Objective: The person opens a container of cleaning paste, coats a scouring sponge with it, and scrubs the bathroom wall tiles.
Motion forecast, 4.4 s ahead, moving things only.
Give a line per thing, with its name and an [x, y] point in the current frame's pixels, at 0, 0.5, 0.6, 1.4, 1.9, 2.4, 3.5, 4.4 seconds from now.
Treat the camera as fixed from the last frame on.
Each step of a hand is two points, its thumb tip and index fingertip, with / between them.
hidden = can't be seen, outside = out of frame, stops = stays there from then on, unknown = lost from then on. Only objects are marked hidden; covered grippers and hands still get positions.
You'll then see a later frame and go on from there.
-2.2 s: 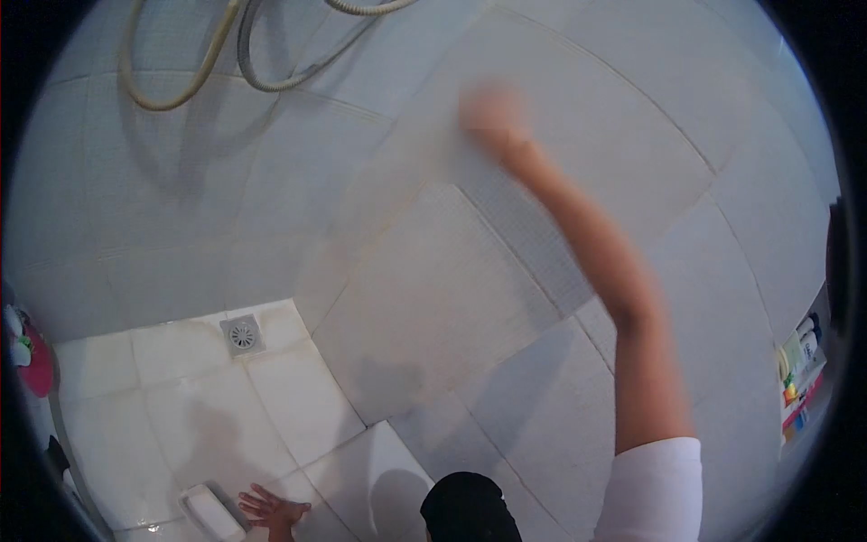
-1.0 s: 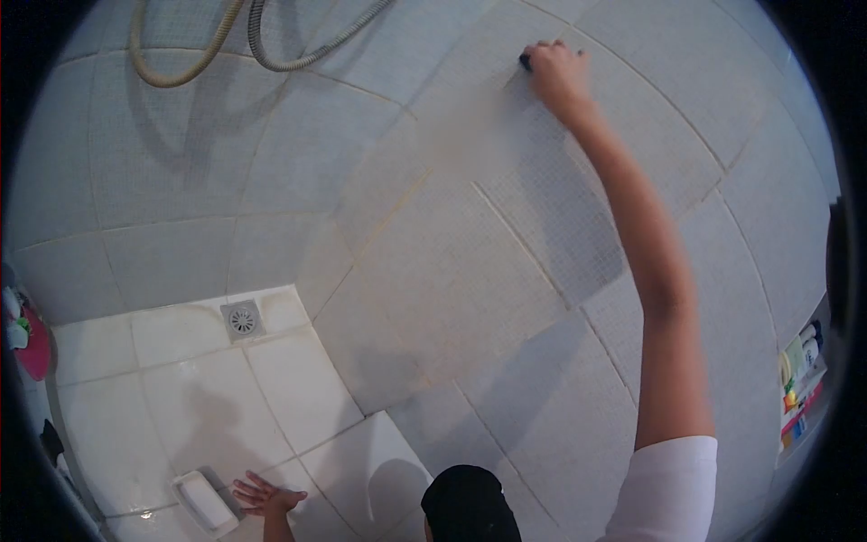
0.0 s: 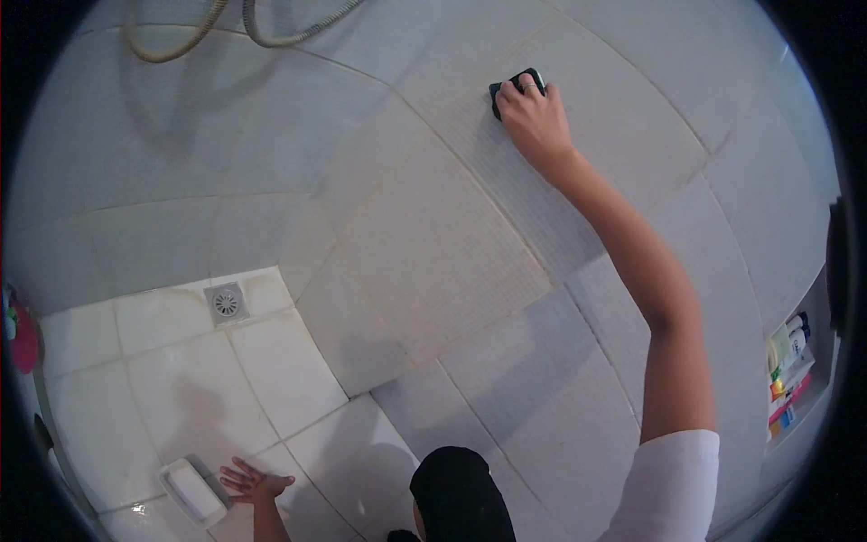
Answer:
dark green and white scouring sponge: [518, 93] [514, 90] [511, 117] [508, 101] [495, 67] [572, 65] [532, 136] [464, 211]
right hand: [510, 101]/[510, 96] [502, 103]/[506, 94] [501, 128]/[504, 119] [502, 101]/[500, 88] [491, 82]/[488, 70] [569, 82]/[561, 60] [551, 144]/[526, 118] [479, 214]/[467, 189]

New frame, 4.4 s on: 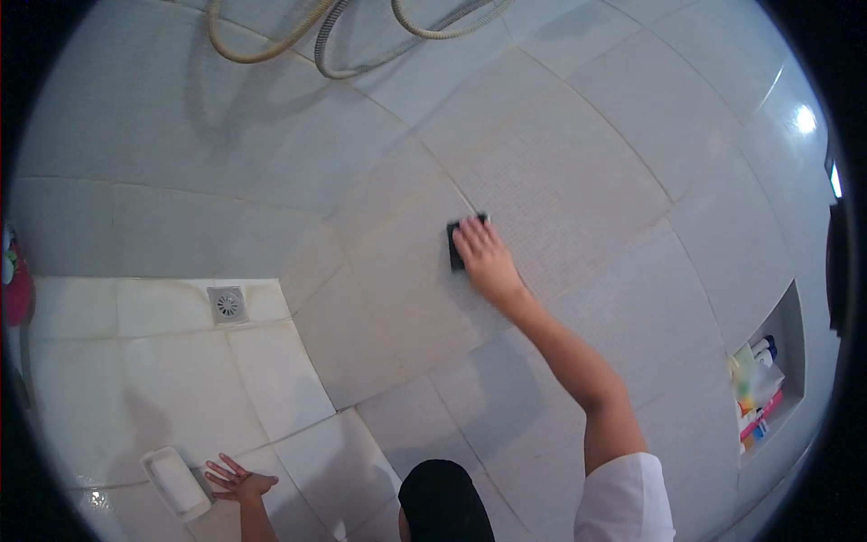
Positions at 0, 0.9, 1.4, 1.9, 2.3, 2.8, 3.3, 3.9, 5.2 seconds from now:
dark green and white scouring sponge: [467, 241] [519, 234] [423, 161] [189, 430] [193, 443] [273, 400] [210, 462] [202, 417] [212, 429]
white rectangular tub of cleaning paste: [177, 484] [177, 484] [177, 484] [177, 484] [177, 484] [177, 484] [183, 484] [174, 435] [202, 447]
left hand: [279, 482]/[213, 456] [280, 482]/[214, 458] [274, 474]/[219, 456] [270, 474]/[220, 452] [264, 476]/[231, 458] [176, 419]/[153, 409] [156, 463]/[152, 459] [170, 432]/[162, 407] [206, 441]/[199, 416]
right hand: [479, 245]/[471, 224] [521, 242]/[508, 217] [420, 178]/[418, 156] [184, 415]/[190, 420] [192, 438]/[185, 424] [274, 396]/[277, 392] [214, 453]/[210, 449] [199, 412]/[205, 407] [219, 429]/[208, 415]

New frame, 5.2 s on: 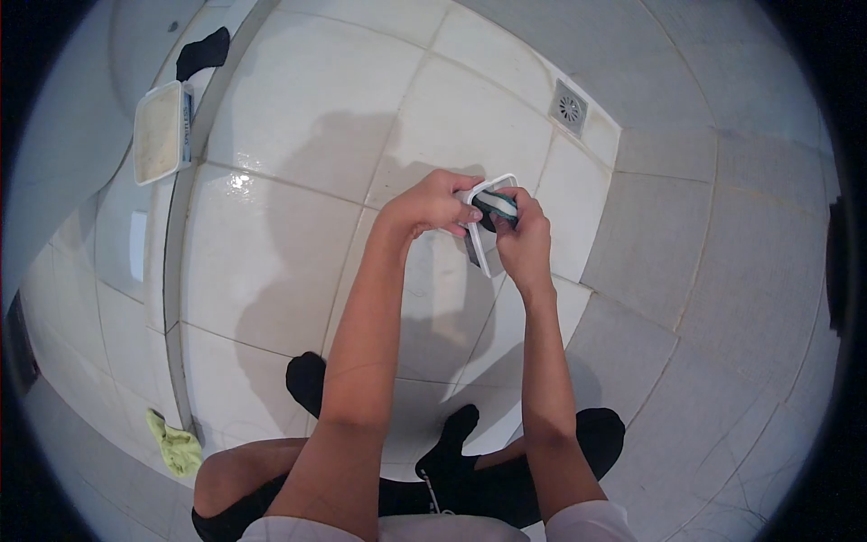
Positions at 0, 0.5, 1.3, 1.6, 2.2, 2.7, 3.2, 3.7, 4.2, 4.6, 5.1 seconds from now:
dark green and white scouring sponge: [496, 210] [638, 247] hidden hidden [805, 205] [823, 207] hidden hidden hidden [817, 232] hidden
white rectangular tub of cleaning paste: [489, 226] [465, 180] stops
left hand: [478, 216]/[487, 185] [428, 153]/[413, 124] [489, 228]/[492, 186] stops
right hand: [503, 216]/[506, 194] [652, 259]/[652, 234] unknown

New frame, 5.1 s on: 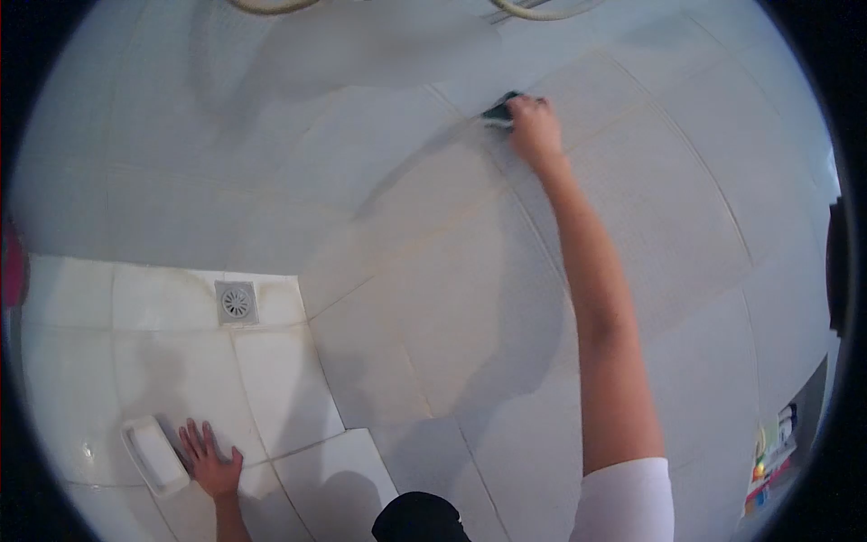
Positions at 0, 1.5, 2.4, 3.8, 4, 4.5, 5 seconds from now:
dark green and white scouring sponge: [507, 111] [485, 89] [515, 44] [479, 58] [536, 25] [507, 43] [494, 38]
right hand: [521, 118]/[517, 107] [467, 109]/[490, 86] [494, 70]/[523, 43] [485, 76]/[500, 33] [517, 51]/[539, 20] [502, 61]/[526, 32] [494, 60]/[513, 19]

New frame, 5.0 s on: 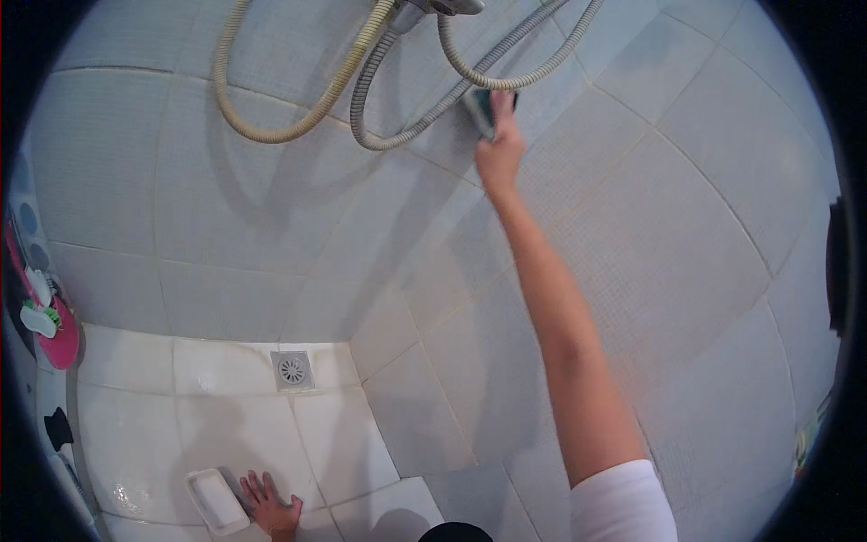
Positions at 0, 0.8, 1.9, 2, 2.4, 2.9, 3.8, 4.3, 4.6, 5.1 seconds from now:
dark green and white scouring sponge: [488, 110] [488, 33] [308, 469] [313, 482] [298, 509] [316, 500] [301, 504] [301, 525] [308, 520] [303, 528]
white rectangular tub of cleaning paste: [218, 500] [218, 500] [218, 500] [218, 500] [259, 500] [301, 509] [290, 523] [291, 508] [292, 507] [304, 506]
left hand: [291, 502]/[264, 476] [292, 503]/[264, 479] [203, 465]/[194, 443] [185, 470]/[176, 448] [238, 491]/[234, 471] [294, 500]/[284, 474] [287, 507]/[283, 482] [276, 492]/[275, 472] [279, 488]/[277, 468] [293, 487]/[291, 466]
right hand: [493, 132]/[500, 86] [487, 53]/[498, 31] [319, 462]/[316, 464] [322, 472]/[320, 475] [306, 515]/[303, 498] [324, 505]/[329, 489] [316, 514]/[304, 495] [322, 527]/[300, 526] [325, 520]/[312, 522] [311, 529]/[301, 521]

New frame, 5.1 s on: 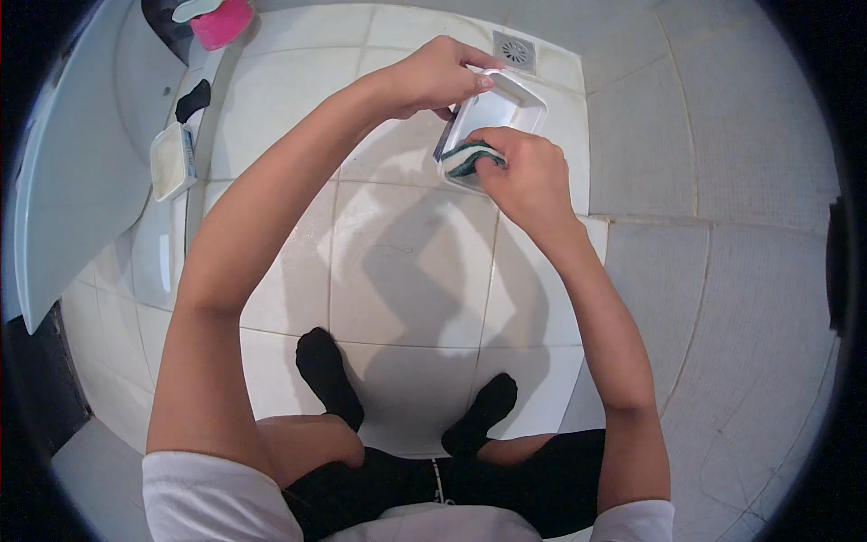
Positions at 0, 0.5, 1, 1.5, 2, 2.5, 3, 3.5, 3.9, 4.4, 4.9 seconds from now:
dark green and white scouring sponge: [473, 159] [515, 116] [498, 75] outside outside outside hidden hidden hidden hidden hidden
white rectangular tub of cleaning paste: [492, 129] [412, 124] [332, 116] stops
left hand: [494, 84]/[500, 72] [393, 83]/[403, 76] [337, 82]/[336, 63] [433, 187]/[412, 117] [433, 187]/[412, 115] [432, 187]/[414, 115] [432, 184]/[413, 111] [430, 184]/[413, 110] [431, 182]/[412, 110] [432, 184]/[411, 111] [427, 179]/[410, 105]
right hand: [483, 163]/[476, 149] [530, 133]/[520, 101] [578, 71]/[494, 57] outside outside outside unknown

